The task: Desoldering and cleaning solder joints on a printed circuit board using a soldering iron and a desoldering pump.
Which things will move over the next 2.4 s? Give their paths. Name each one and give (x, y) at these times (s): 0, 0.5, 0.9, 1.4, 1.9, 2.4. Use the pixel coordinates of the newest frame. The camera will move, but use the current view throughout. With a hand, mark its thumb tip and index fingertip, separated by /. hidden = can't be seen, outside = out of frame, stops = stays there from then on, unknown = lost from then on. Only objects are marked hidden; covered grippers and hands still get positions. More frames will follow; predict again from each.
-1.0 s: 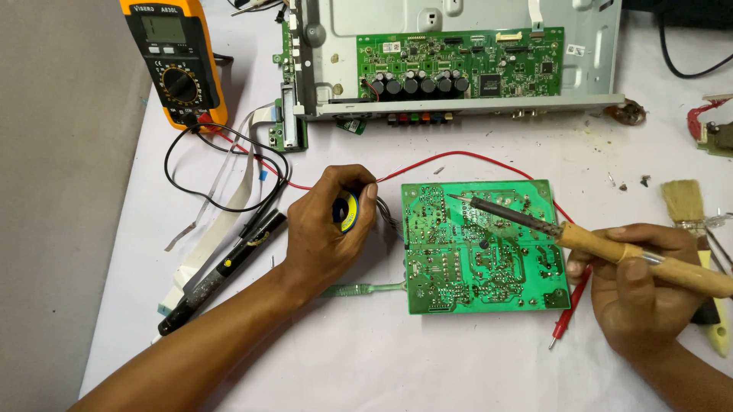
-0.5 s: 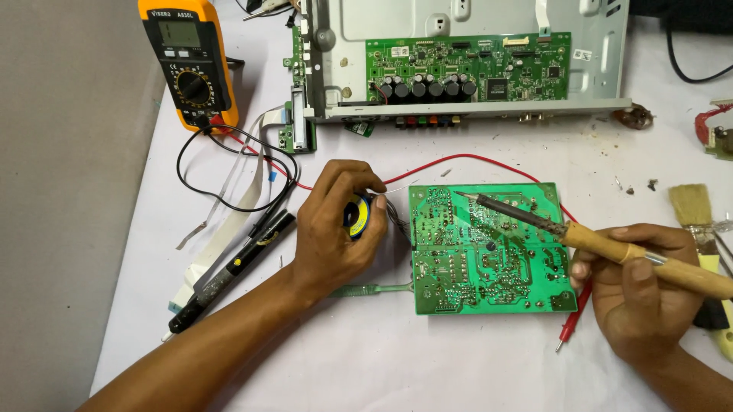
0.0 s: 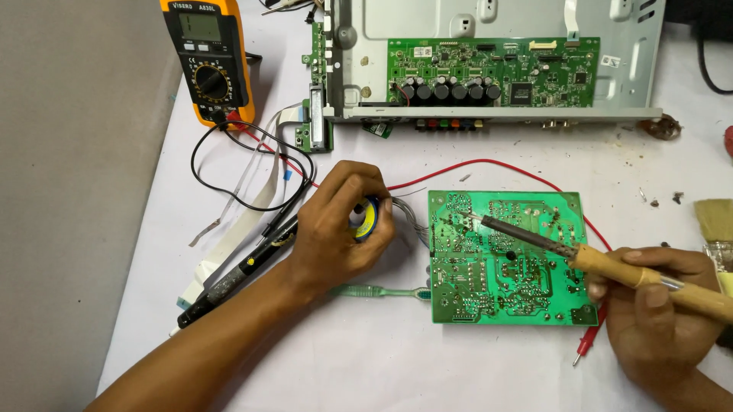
solder wire spool with yellow label: (363, 219) (373, 233) (372, 232) (376, 233) stops
left hand: (385, 199)/(381, 199) (396, 221)/(394, 219) (399, 223)/(398, 219) (404, 223)/(404, 219) stops
right hand: (651, 289)/(638, 262) (662, 275)/(649, 253) (645, 270)/(633, 257) (639, 270)/(625, 256) stops

